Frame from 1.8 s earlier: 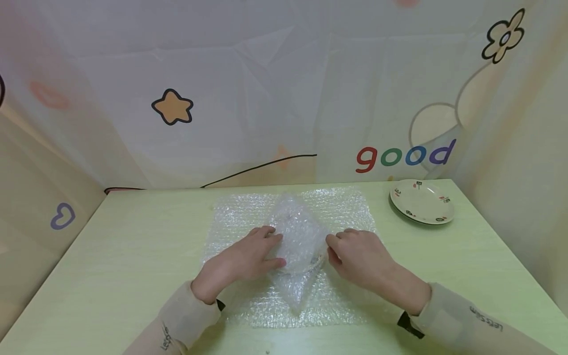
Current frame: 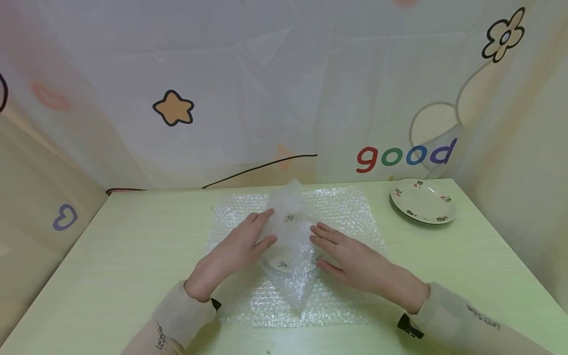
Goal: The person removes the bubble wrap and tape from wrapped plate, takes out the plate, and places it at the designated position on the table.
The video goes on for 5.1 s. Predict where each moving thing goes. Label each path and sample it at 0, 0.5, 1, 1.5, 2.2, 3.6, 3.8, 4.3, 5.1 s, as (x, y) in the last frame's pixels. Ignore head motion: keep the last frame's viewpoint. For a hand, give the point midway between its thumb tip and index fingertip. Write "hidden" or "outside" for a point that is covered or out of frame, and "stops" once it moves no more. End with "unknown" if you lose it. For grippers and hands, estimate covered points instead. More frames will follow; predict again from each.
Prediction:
left hand: (278, 220) (272, 213) (263, 209) (251, 207) (244, 201) (283, 228) (280, 230) (271, 235) (260, 237)

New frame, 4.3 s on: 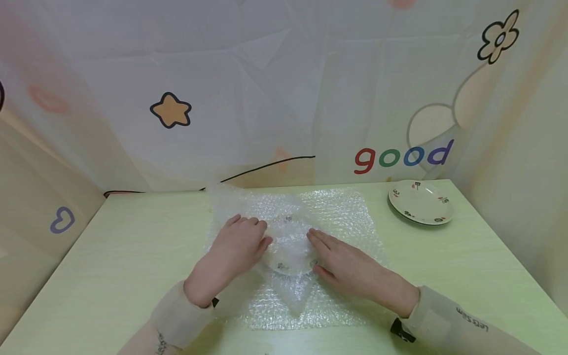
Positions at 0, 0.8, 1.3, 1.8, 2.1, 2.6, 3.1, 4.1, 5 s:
clear bubble wrap sheet: (283, 250) (280, 252) (279, 252) (277, 253) (275, 254) (272, 256) stops
left hand: (269, 236) (258, 238) (254, 245) (251, 252) (249, 258) (239, 267) (241, 268) unknown

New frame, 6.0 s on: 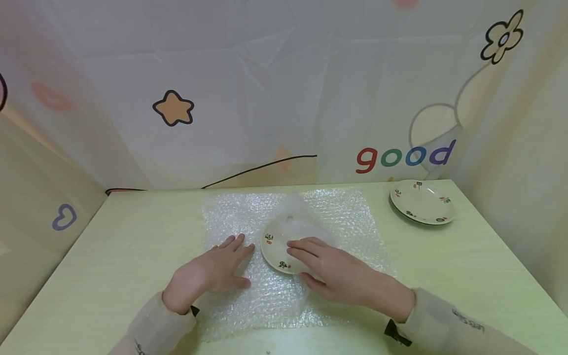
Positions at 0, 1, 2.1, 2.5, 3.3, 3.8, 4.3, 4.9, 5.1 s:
clear bubble wrap sheet: (274, 257) (277, 256) (282, 255) (283, 255) (286, 256) (289, 256) (291, 256) stops
right hand: (295, 259) (308, 237) (329, 224) (331, 223) (334, 226) (335, 234) (340, 241) (348, 244) (353, 244)

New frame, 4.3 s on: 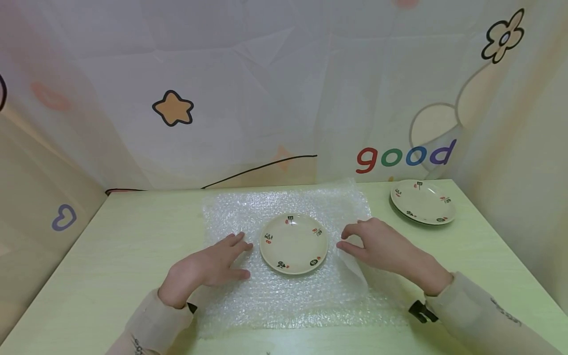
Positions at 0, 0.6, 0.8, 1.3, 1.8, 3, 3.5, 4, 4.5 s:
right hand: (340, 241) (349, 243) (353, 244) (359, 246) (358, 252) (357, 260) (353, 257) (334, 241) (318, 223)

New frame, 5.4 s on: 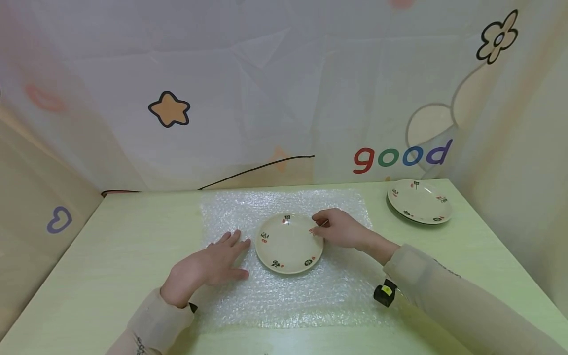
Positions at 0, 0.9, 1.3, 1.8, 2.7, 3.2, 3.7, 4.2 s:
cream plate with flower pattern: (289, 244) (292, 243) (305, 232) (328, 219) (376, 202) (395, 195) (411, 195) hidden
right hand: (314, 222) (319, 224) (332, 217) (355, 209) (399, 205) (414, 203) (431, 204) unknown

